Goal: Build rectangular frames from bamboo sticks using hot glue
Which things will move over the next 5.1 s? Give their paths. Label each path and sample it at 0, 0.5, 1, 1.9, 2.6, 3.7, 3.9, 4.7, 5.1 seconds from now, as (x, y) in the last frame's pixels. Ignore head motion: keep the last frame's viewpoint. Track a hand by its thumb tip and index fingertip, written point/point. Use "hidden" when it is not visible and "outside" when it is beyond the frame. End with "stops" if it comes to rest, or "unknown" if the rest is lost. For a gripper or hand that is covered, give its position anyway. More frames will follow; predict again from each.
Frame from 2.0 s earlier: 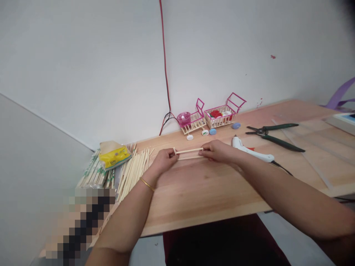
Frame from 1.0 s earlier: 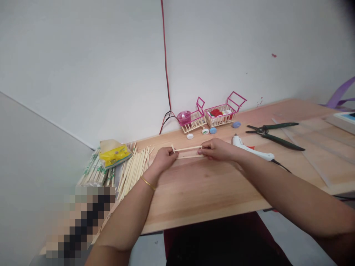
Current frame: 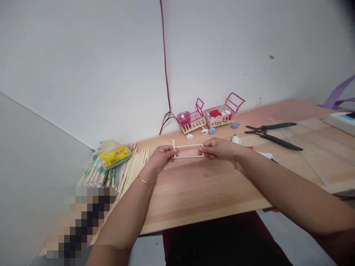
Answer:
rectangular bamboo stick frame: (189, 151) (187, 150) (188, 150) (199, 157) (184, 142) (170, 134) (169, 134) (173, 137) (176, 139)
rectangular bamboo stick frame: (189, 151) (187, 151) (188, 151) (199, 157) (185, 143) (170, 135) (169, 135) (173, 137) (176, 140)
left hand: (178, 151)/(177, 153) (176, 147)/(176, 152) (176, 147)/(177, 151) (186, 152)/(186, 157) (173, 143)/(174, 146) (162, 139)/(163, 141) (161, 139)/(163, 141) (164, 140)/(166, 142) (166, 141)/(168, 143)
right hand: (198, 150)/(201, 156) (198, 148)/(200, 154) (198, 143)/(200, 151) (195, 160)/(196, 162) (193, 151)/(189, 145) (223, 116)/(217, 122) (208, 136)/(208, 139) (226, 154)/(224, 156) (208, 156)/(207, 157)

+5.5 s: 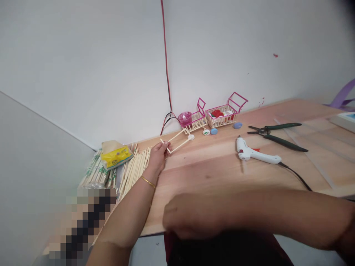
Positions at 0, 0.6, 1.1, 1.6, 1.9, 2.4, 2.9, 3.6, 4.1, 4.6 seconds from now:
rectangular bamboo stick frame: (177, 140) (188, 145) (192, 148) (194, 145) (194, 145) (191, 143) (189, 146) (187, 150) stops
rectangular bamboo stick frame: (177, 141) (188, 146) (191, 149) (193, 146) (193, 146) (191, 144) (189, 146) (187, 152) stops
left hand: (169, 142)/(171, 145) (176, 146)/(178, 149) (178, 148)/(180, 151) (178, 149)/(183, 153) (180, 151)/(182, 155) (178, 150)/(180, 153) (178, 149)/(179, 152) (177, 152)/(175, 157) (178, 152)/(177, 157) (176, 147)/(178, 149)
right hand: (178, 233)/(177, 235) (201, 147)/(200, 118) (200, 156)/(193, 137) (202, 150)/(197, 136) (202, 151)/(197, 136) (203, 148)/(195, 132) (200, 142)/(199, 141) (201, 152)/(200, 152) (199, 152)/(201, 154) (199, 153)/(200, 155)

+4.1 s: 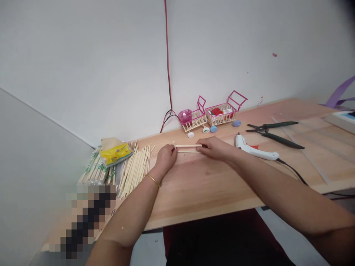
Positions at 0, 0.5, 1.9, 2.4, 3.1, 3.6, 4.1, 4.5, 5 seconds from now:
rectangular bamboo stick frame: (189, 149) (189, 149) (183, 157) (175, 154) (167, 156) (171, 160) (176, 164) (180, 170) (183, 169)
dark green-handled shears: (270, 131) (270, 131) (270, 131) (270, 131) (270, 131) (272, 132) (293, 125) (196, 142) (194, 143)
left hand: (177, 149)/(176, 154) (176, 144)/(178, 146) (176, 144)/(178, 143) (173, 142)/(174, 140) (170, 140)/(171, 138) (176, 142)/(178, 141) (181, 144)/(184, 146) (183, 147)/(187, 149) (183, 148)/(185, 148)
right hand: (199, 149)/(200, 151) (199, 150)/(200, 152) (193, 166)/(195, 167) (195, 154)/(196, 157) (208, 143)/(209, 143) (274, 139)/(267, 125) (288, 131)/(277, 120) (204, 153)/(192, 140) (197, 153)/(190, 140)

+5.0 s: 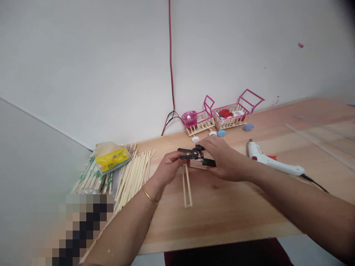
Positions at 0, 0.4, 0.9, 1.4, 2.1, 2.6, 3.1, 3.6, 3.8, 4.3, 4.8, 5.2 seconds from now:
rectangular bamboo stick frame: (187, 185) (188, 185) (189, 187) (188, 187) (181, 171) (187, 161) (185, 165) (193, 164) (194, 164) (193, 160) (190, 161) (189, 161)
rectangular bamboo stick frame: (196, 164) (196, 164) (196, 164) (196, 164) (196, 164) (196, 164) (196, 164) (196, 164) (196, 164) (194, 160) (192, 160) (190, 160)
dark green-handled shears: (201, 155) (201, 155) (202, 157) (202, 156) (240, 126) (276, 137) (304, 145) stops
left hand: (188, 159)/(190, 158) (189, 159)/(191, 159) (191, 160)/(193, 161) (191, 159)/(193, 161) (181, 151)/(183, 151) (175, 148)/(175, 148) (176, 150)/(176, 150) (181, 152)/(182, 154) (181, 152)/(181, 153) (183, 154)/(182, 154) (182, 155)/(183, 151) (182, 155)/(185, 152)
right hand: (204, 165)/(196, 149) (205, 166)/(196, 150) (204, 166)/(198, 152) (206, 165)/(201, 156) (241, 139)/(240, 130) unknown

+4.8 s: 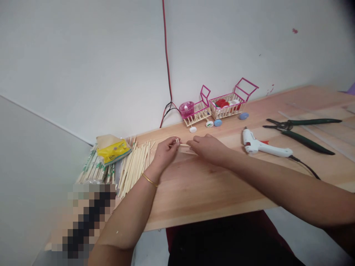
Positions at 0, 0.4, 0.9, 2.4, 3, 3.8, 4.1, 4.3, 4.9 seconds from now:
rectangular bamboo stick frame: (188, 149) (187, 149) (188, 150) (186, 151) (186, 151) (188, 152) (183, 150) (178, 149) (165, 154)
rectangular bamboo stick frame: (189, 148) (188, 148) (189, 149) (187, 150) (187, 150) (190, 146) (191, 143) (191, 143) (198, 139)
left hand: (180, 144)/(181, 140) (180, 144)/(183, 141) (180, 146)/(186, 143) (179, 149)/(181, 151) (179, 149)/(182, 151) (177, 146)/(177, 152) (178, 144)/(178, 149) (179, 143)/(179, 147) (180, 143)/(182, 144)
right hand: (192, 148)/(190, 146) (189, 151)/(185, 144) (189, 148)/(186, 145) (188, 149)/(183, 146) (187, 149)/(183, 146) (194, 137)/(190, 140) (196, 137)/(191, 139) (197, 138)/(192, 138) (201, 131)/(197, 133)

